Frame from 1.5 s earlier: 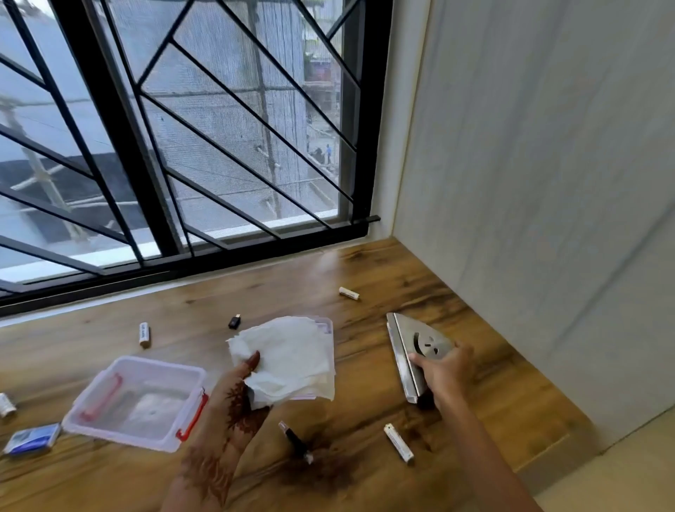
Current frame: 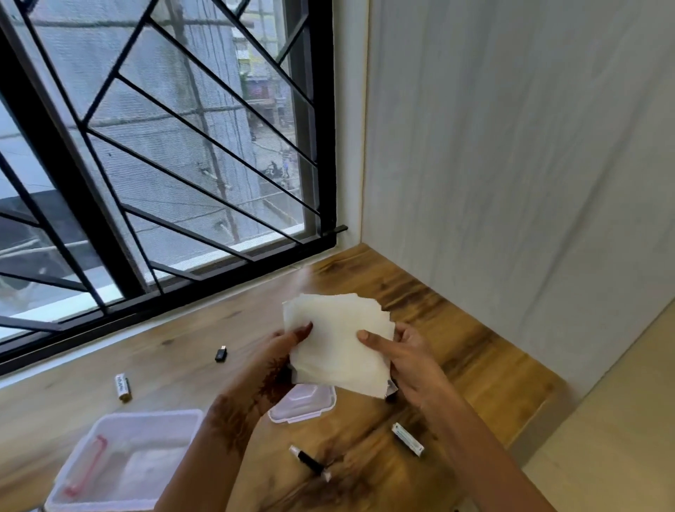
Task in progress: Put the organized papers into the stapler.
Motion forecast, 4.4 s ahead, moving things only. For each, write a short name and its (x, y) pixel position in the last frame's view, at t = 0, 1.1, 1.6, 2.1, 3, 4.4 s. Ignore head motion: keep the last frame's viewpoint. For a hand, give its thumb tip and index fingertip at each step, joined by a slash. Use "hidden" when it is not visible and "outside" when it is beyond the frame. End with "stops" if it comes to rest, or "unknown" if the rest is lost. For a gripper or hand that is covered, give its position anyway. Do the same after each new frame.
stack of white paper napkins: (340, 343) (362, 321) (369, 336) (370, 343) (373, 341) (383, 244)
steel napkin holder: (391, 389) (391, 389) (384, 349) (383, 350) (371, 348) (376, 248)
left hand: (315, 327)/(326, 329) (341, 297)/(361, 291) (349, 311)/(357, 303) (351, 315)/(357, 311) (370, 378)/(382, 356) (393, 266)/(393, 253)
right hand: (358, 333)/(366, 322) (370, 375)/(374, 337) (371, 372)/(379, 349) (371, 379)/(377, 361) (373, 373)/(378, 344) (390, 266)/(389, 256)

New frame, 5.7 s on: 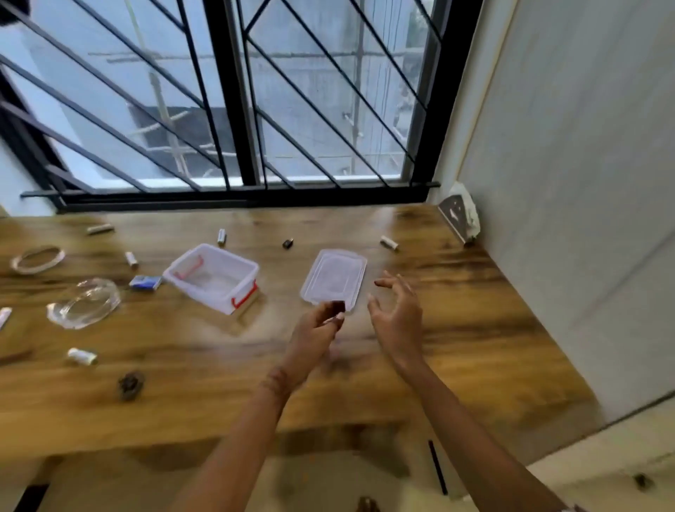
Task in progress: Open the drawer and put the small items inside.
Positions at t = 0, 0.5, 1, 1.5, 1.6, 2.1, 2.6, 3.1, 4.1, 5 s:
wooden drawer: (406, 431) (406, 431) (342, 437) (346, 462) (346, 479) outside outside outside stops
long black USB stick: (314, 331) (314, 331) (314, 331) (314, 331) (314, 331) (314, 331) (314, 331) (314, 331) (312, 329) (202, 494)
left hand: (342, 313)/(346, 301) (238, 477)/(264, 488) (205, 449)/(244, 440) (205, 474)/(243, 463) (200, 499)/(241, 481) outside outside outside (163, 321)/(174, 316) (202, 389)/(205, 358)
right hand: (371, 295)/(374, 281) (306, 444)/(299, 455) (348, 423)/(322, 422) (342, 465)/(321, 458) (346, 487)/(324, 475) outside outside outside (291, 329)/(313, 322) (188, 504)/(205, 474)

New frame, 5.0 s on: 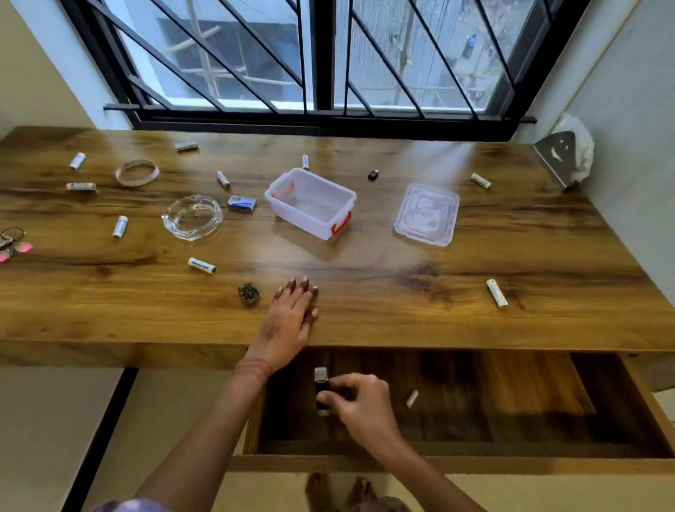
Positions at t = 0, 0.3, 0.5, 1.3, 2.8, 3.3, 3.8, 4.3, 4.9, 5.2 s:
wooden drawer: (464, 463) (464, 463) (464, 463) (464, 463) (464, 463) (464, 463) (464, 463) (464, 463) (454, 462) (450, 427)
long black USB stick: (322, 391) (308, 403) (307, 403) (306, 403) (306, 403) (306, 403) (306, 403) (306, 403) (306, 403) hidden
small black USB adapter: (373, 174) (373, 174) (373, 174) (373, 174) (371, 255) (328, 388) (329, 399) (331, 412) (331, 412) hidden
left hand: (314, 305)/(312, 279) (315, 309)/(313, 284) (314, 308)/(312, 282) (307, 294)/(297, 268) (311, 281)/(296, 253) (310, 298)/(299, 271) (311, 320)/(298, 293) (320, 411)/(294, 347) (311, 455)/(295, 407) (308, 416)/(301, 372)
right hand: (318, 396)/(325, 375) (318, 402)/(322, 389) (324, 394)/(323, 385) (325, 300)/(328, 306) (359, 261)/(362, 253) (324, 396)/(319, 392) (333, 391)/(324, 389) (407, 439)/(415, 418) (460, 498)/(448, 439) (455, 457)/(444, 418)

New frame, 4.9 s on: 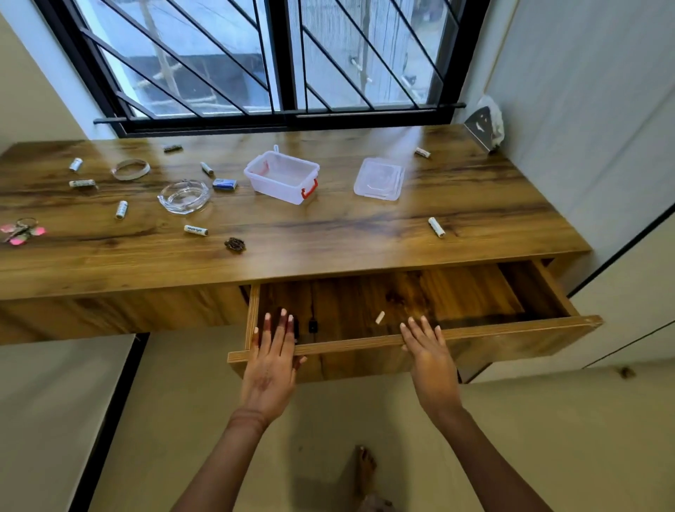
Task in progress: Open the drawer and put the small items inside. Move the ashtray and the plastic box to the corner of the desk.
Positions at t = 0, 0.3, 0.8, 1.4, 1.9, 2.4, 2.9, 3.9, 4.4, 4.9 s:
wooden drawer: (413, 349) (408, 325) (406, 283) (403, 282) (403, 282) hidden hidden hidden hidden hidden
clear glass ashtray: (185, 196) (185, 196) (185, 196) (185, 196) (185, 196) (184, 196) (184, 185) (436, 127) (454, 137) (456, 136)
left hand: (298, 346)/(283, 322) (295, 329)/(286, 296) (293, 307)/(285, 266) (304, 311)/(284, 269) (220, 227)/(190, 205) (189, 208)/(150, 196) (187, 202)/(167, 180) (432, 137)/(426, 117) (452, 147)/(445, 133) (455, 147)/(441, 124)
right hand: (420, 375)/(406, 332) (413, 345)/(402, 317) (404, 301)/(389, 259) (387, 279)/(384, 245) (261, 216)/(265, 188) (202, 205)/(200, 177) (187, 196)/(186, 165) (432, 140)/(454, 123) (449, 149)/(469, 132) (453, 147)/(468, 133)

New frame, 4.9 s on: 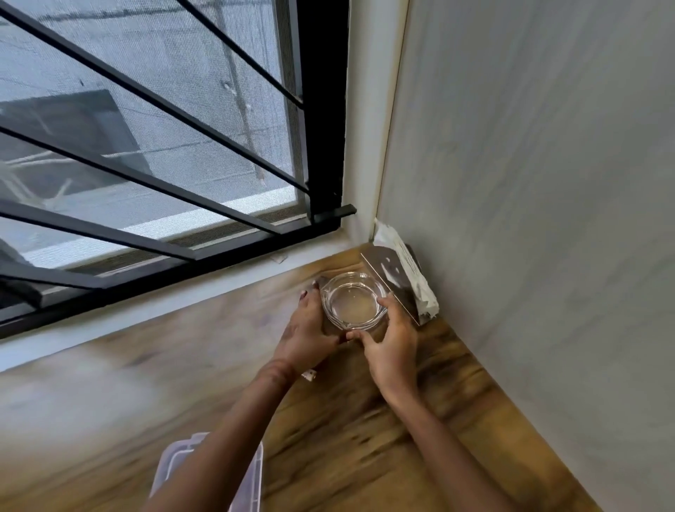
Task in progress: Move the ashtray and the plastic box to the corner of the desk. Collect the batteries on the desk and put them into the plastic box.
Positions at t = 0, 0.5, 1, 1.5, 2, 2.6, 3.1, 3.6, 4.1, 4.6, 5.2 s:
white AA battery: (309, 375) (309, 375) (309, 375) (309, 375) (309, 375) (309, 375) (309, 375) (309, 375) (309, 375) (258, 406) (167, 463)
left hand: (357, 335)/(322, 278) (313, 365)/(268, 307) outside outside outside outside outside outside outside outside outside
right hand: (354, 331)/(374, 297) (321, 367)/(332, 329) outside outside outside outside outside outside outside (252, 414)/(266, 390) (160, 469)/(169, 462)

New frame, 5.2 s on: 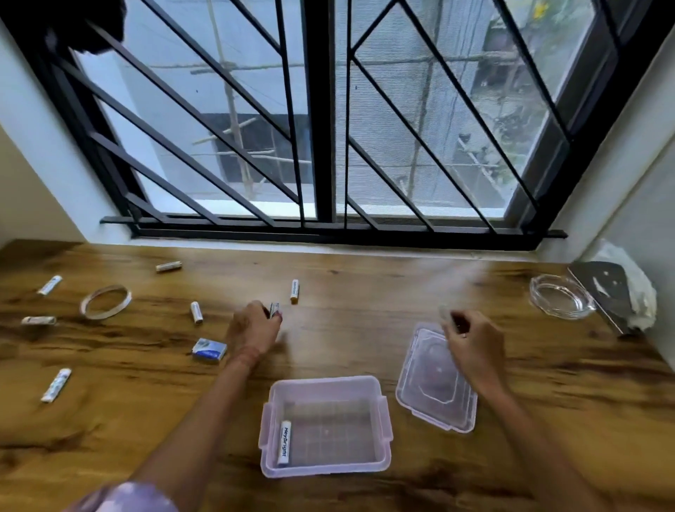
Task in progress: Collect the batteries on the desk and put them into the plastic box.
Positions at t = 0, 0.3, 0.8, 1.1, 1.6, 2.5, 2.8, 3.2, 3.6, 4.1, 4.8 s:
white AA battery: (446, 318) (387, 333) (356, 352) (320, 407) (296, 438) (296, 438) (296, 438) (296, 438) (296, 438) (296, 438) hidden
white AA battery: (274, 310) (276, 321) (281, 342) (284, 358) (292, 384) (308, 431) (308, 431) (308, 431) (308, 431) (308, 431) hidden
white AA battery: (294, 290) (297, 280) (303, 286) (280, 332) (282, 394) (320, 435) (320, 435) (320, 435) (320, 435) (320, 435) hidden
white AA battery: (196, 311) (196, 311) (196, 311) (196, 311) (196, 311) (196, 311) (196, 311) (193, 305) (182, 327) (314, 342) (345, 422)
white AA battery: (56, 385) (56, 385) (56, 385) (56, 385) (56, 385) (56, 385) (56, 385) (60, 375) (87, 374) (283, 370) (322, 413)
left hand: (280, 309)/(269, 318) (299, 281)/(289, 285) (307, 290)/(296, 289) (287, 340)/(275, 341) (291, 401)/(274, 401) (257, 368)/(254, 359) (172, 357)/(168, 355) (78, 376)/(40, 377) (79, 374)/(56, 375) (282, 359)/(283, 364) (321, 403)/(309, 391)
right hand: (445, 317)/(445, 319) (384, 334)/(383, 338) (351, 362)/(353, 350) (314, 401)/(323, 409) (305, 387)/(298, 409) (297, 378)/(300, 380) (216, 331)/(222, 327) (188, 314)/(186, 318) (177, 333)/(172, 331) (304, 352)/(308, 329) (353, 407)/(347, 397)

